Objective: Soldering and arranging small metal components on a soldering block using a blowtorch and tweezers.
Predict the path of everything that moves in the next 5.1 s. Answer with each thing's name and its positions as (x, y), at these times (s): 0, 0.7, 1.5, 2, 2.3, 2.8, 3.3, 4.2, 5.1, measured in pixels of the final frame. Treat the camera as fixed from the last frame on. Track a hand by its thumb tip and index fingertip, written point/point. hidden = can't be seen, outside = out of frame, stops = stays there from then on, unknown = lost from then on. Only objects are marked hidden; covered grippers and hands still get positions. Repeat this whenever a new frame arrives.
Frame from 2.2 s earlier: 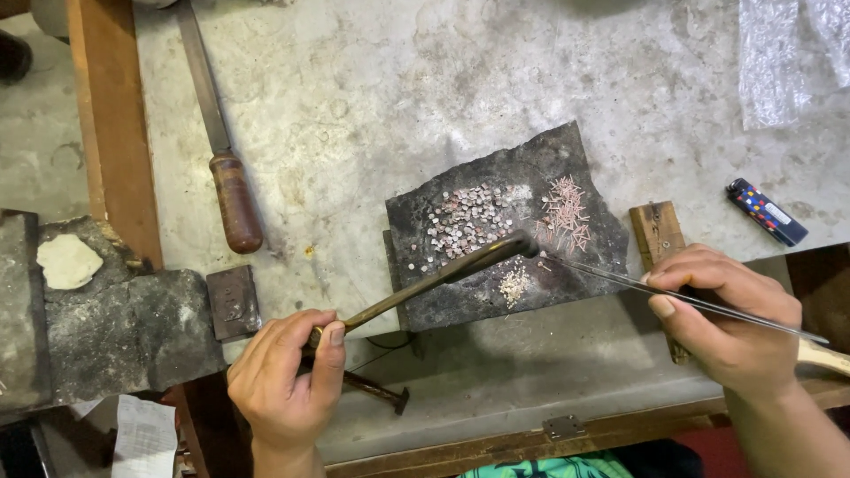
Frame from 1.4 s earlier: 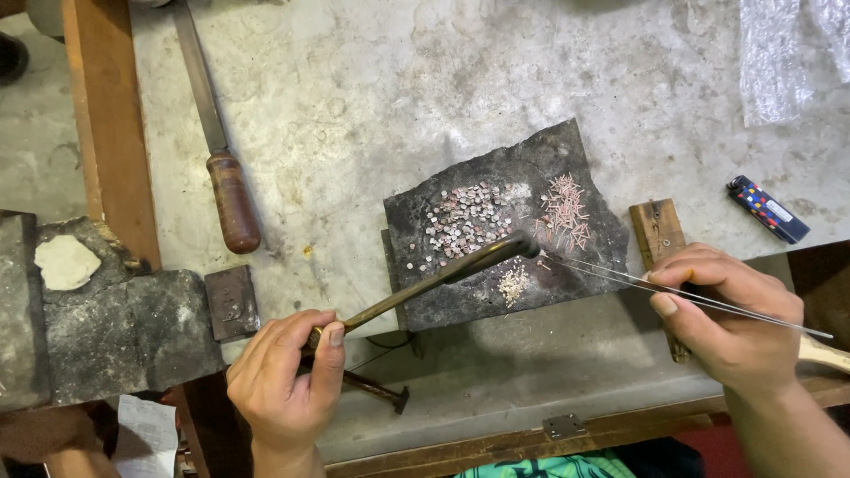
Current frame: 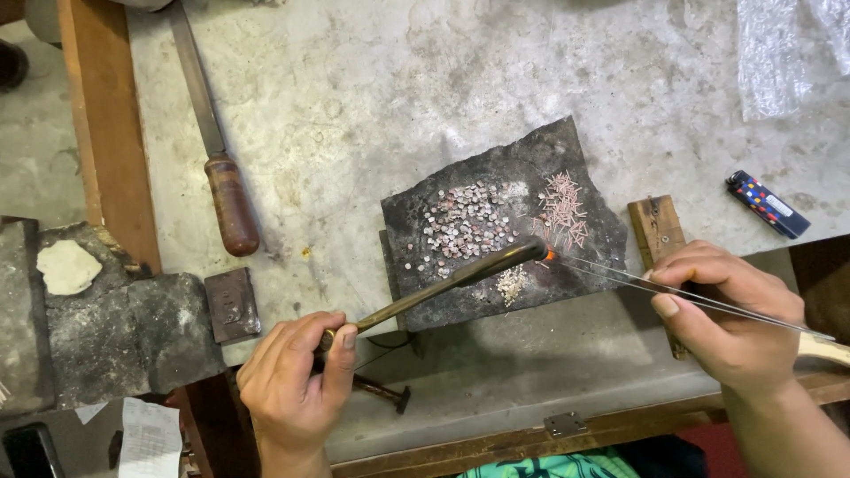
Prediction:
right hand: (657, 295)/(664, 279) (649, 297)/(658, 278) (652, 294)/(661, 278) (678, 290)/(682, 274) (684, 288)/(686, 274) (682, 289)/(684, 275) (678, 292)/(680, 275) stops

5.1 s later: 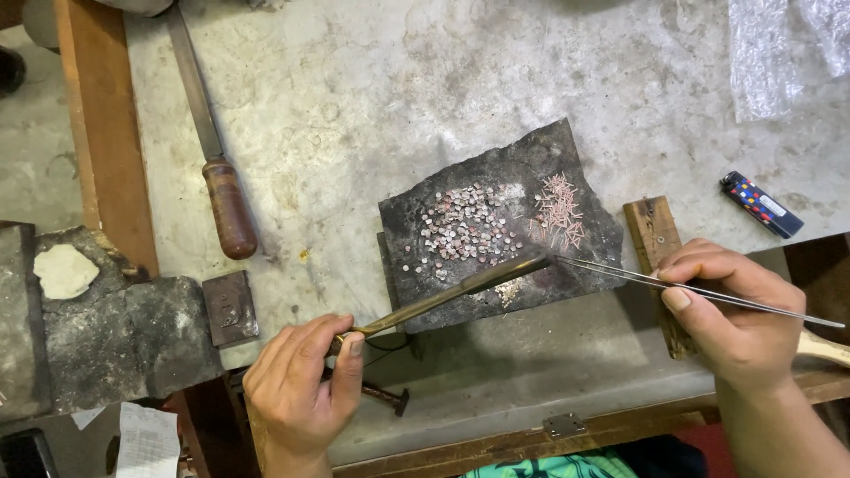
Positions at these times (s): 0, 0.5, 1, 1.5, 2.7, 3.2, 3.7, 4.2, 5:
brass blowtorch: (417, 308) (410, 305) (354, 291) (347, 288) (350, 289) (352, 289) (353, 291) (353, 292) (360, 292)
long steel tweezers: (697, 291) (696, 291) (692, 290) (691, 297) (758, 322) (771, 329) (743, 323) (760, 296) (702, 283)
small copper stud pin: (540, 265) (540, 265) (540, 265) (540, 265) (621, 238) (621, 237) (624, 235) (626, 286) (554, 287)
left hand: (358, 337)/(348, 323) (353, 339)/(342, 322) (281, 339)/(281, 325) (279, 336)/(279, 323) (282, 333)/(284, 322) (284, 332)/(288, 324) stops
right hand: (670, 290)/(671, 278) (667, 291)/(669, 277) (657, 289)/(663, 275) (656, 292)/(660, 282) (720, 306)/(735, 295) (725, 309)/(739, 302) (710, 308)/(721, 301) (769, 295)/(755, 292) (678, 282)/(668, 279)

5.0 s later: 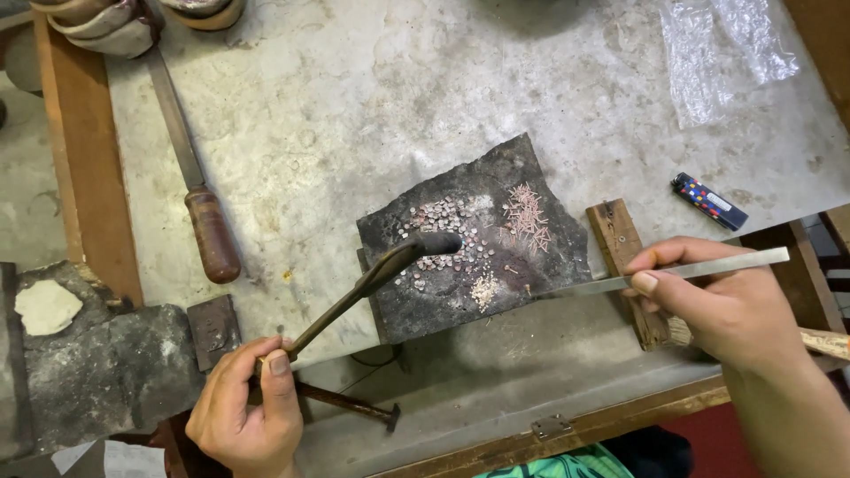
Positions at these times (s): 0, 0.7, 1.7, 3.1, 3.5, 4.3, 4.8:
brass blowtorch: (341, 305) (376, 319) (403, 324) (403, 326) (389, 326) (365, 317) (358, 318)
long steel tweezers: (660, 276) (655, 352) (645, 359) stops
left hand: (274, 350)/(277, 343) (308, 355)/(307, 345) (349, 353)/(335, 345) (343, 354)/(334, 343) (325, 357)/(318, 346) (295, 356)/(292, 347) (288, 358)/(287, 348)
right hand: (638, 278)/(630, 275) (629, 346)/(635, 330) (618, 348)/(622, 339) stops

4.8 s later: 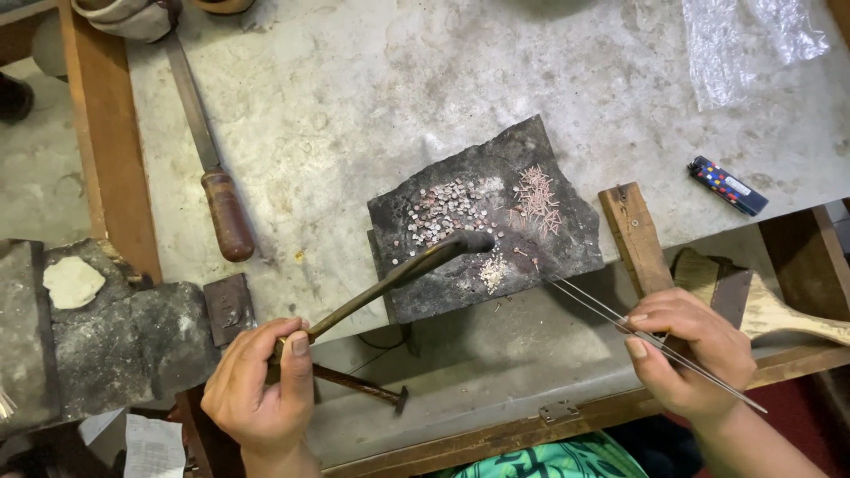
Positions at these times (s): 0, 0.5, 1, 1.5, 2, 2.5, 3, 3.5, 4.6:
brass blowtorch: (367, 297) (357, 295) (356, 296) (365, 300) (362, 299) (374, 300) (390, 302) (387, 304) (401, 311)
long steel tweezers: (656, 343) (671, 302) (667, 306) (674, 313) (659, 289) (635, 292) (633, 301) (641, 301) (637, 310)
left hand: (298, 333)/(298, 325) (285, 334)/(291, 328) (284, 339)/(288, 329) (294, 336)/(296, 330) (293, 337)/(294, 326) (312, 332)/(310, 327) (336, 333)/(329, 323) (331, 334)/(324, 325) (342, 338)/(335, 328)
right hand: (631, 335)/(636, 321) (640, 297)/(646, 283) (637, 302)/(638, 293) (642, 316)/(639, 300) (629, 291)/(628, 279) (611, 292)/(611, 281) (603, 297)/(601, 286) (613, 297)/(616, 283) (604, 303)/(603, 290)

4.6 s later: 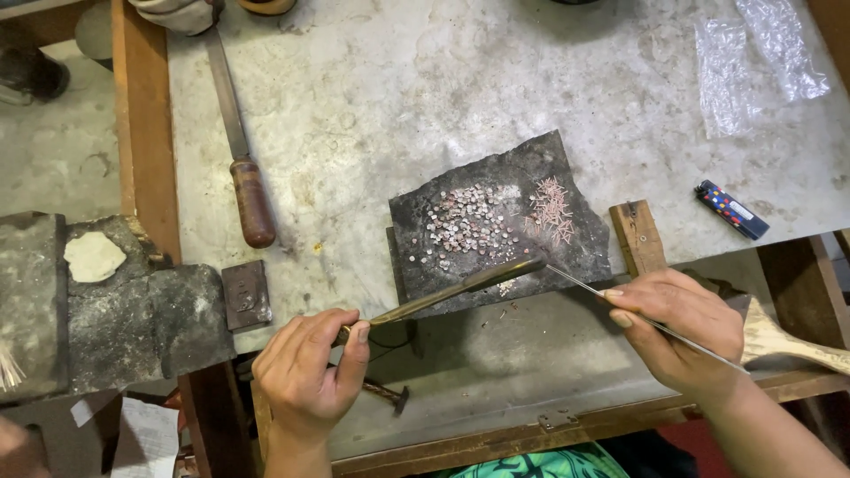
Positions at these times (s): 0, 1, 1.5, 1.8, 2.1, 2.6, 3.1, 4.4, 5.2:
brass blowtorch: (420, 304) (378, 288) (389, 291) (390, 290) (390, 291) (388, 292) (387, 292) (378, 274) (388, 263)
long steel tweezers: (647, 319) (658, 315) (664, 318) (651, 309) (644, 301) (668, 320) (687, 339) (657, 281) (651, 317)
small copper stud pin: (546, 264) (530, 257) (530, 257) (530, 257) (529, 255) (541, 277) hidden hidden hidden
left hand: (362, 325)/(354, 317) (308, 325)/(309, 318) (327, 326)/(322, 317) (327, 322)/(324, 315) (328, 324)/(324, 315) (326, 323)/(322, 317) (324, 323)/(321, 315) (315, 311)/(312, 306) (327, 295)/(323, 294)
right hand: (615, 311)/(614, 298) (630, 315)/(634, 291) (636, 314)/(635, 298) (616, 306)/(616, 284) (614, 301)/(614, 279) (633, 313)/(631, 298) (655, 337)/(650, 313) (623, 279)/(626, 268) (622, 311)/(634, 299)

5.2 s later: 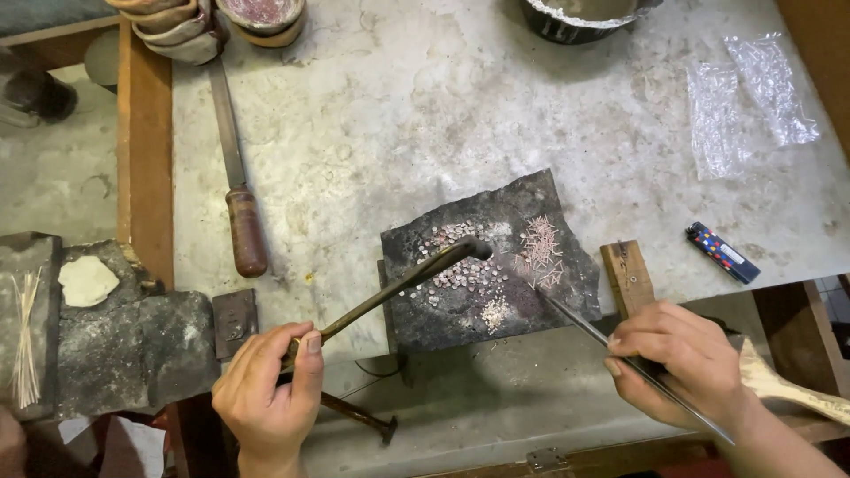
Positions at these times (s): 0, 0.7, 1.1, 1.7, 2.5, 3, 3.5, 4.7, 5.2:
brass blowtorch: (375, 300) (381, 312) (385, 314) (390, 322) (387, 332) (399, 332) (401, 331) (404, 326) (362, 307)
long steel tweezers: (635, 366) (639, 357) (647, 364) (640, 363) (631, 362) (641, 363) (645, 362) (654, 349) (622, 325)
short copper wire pin: (535, 285) (530, 285) (535, 300) (522, 300) (522, 304) hidden hidden hidden hidden
left hand: (311, 333)/(308, 331) (320, 342)/(314, 335) (321, 340)/(318, 337) (327, 343)/(323, 341) (324, 350)/(318, 345) (340, 350)/(333, 344) (341, 350)/(334, 344) (346, 347)/(338, 342) (287, 343)/(290, 338)
right hand: (606, 358)/(619, 347) (603, 351)/(615, 339) (609, 353)/(617, 347) (608, 357)/(618, 348) (594, 357)/(601, 347) (604, 354)/(611, 343) (606, 354)/(614, 341) (623, 341)/(633, 331) (594, 327)/(600, 308)

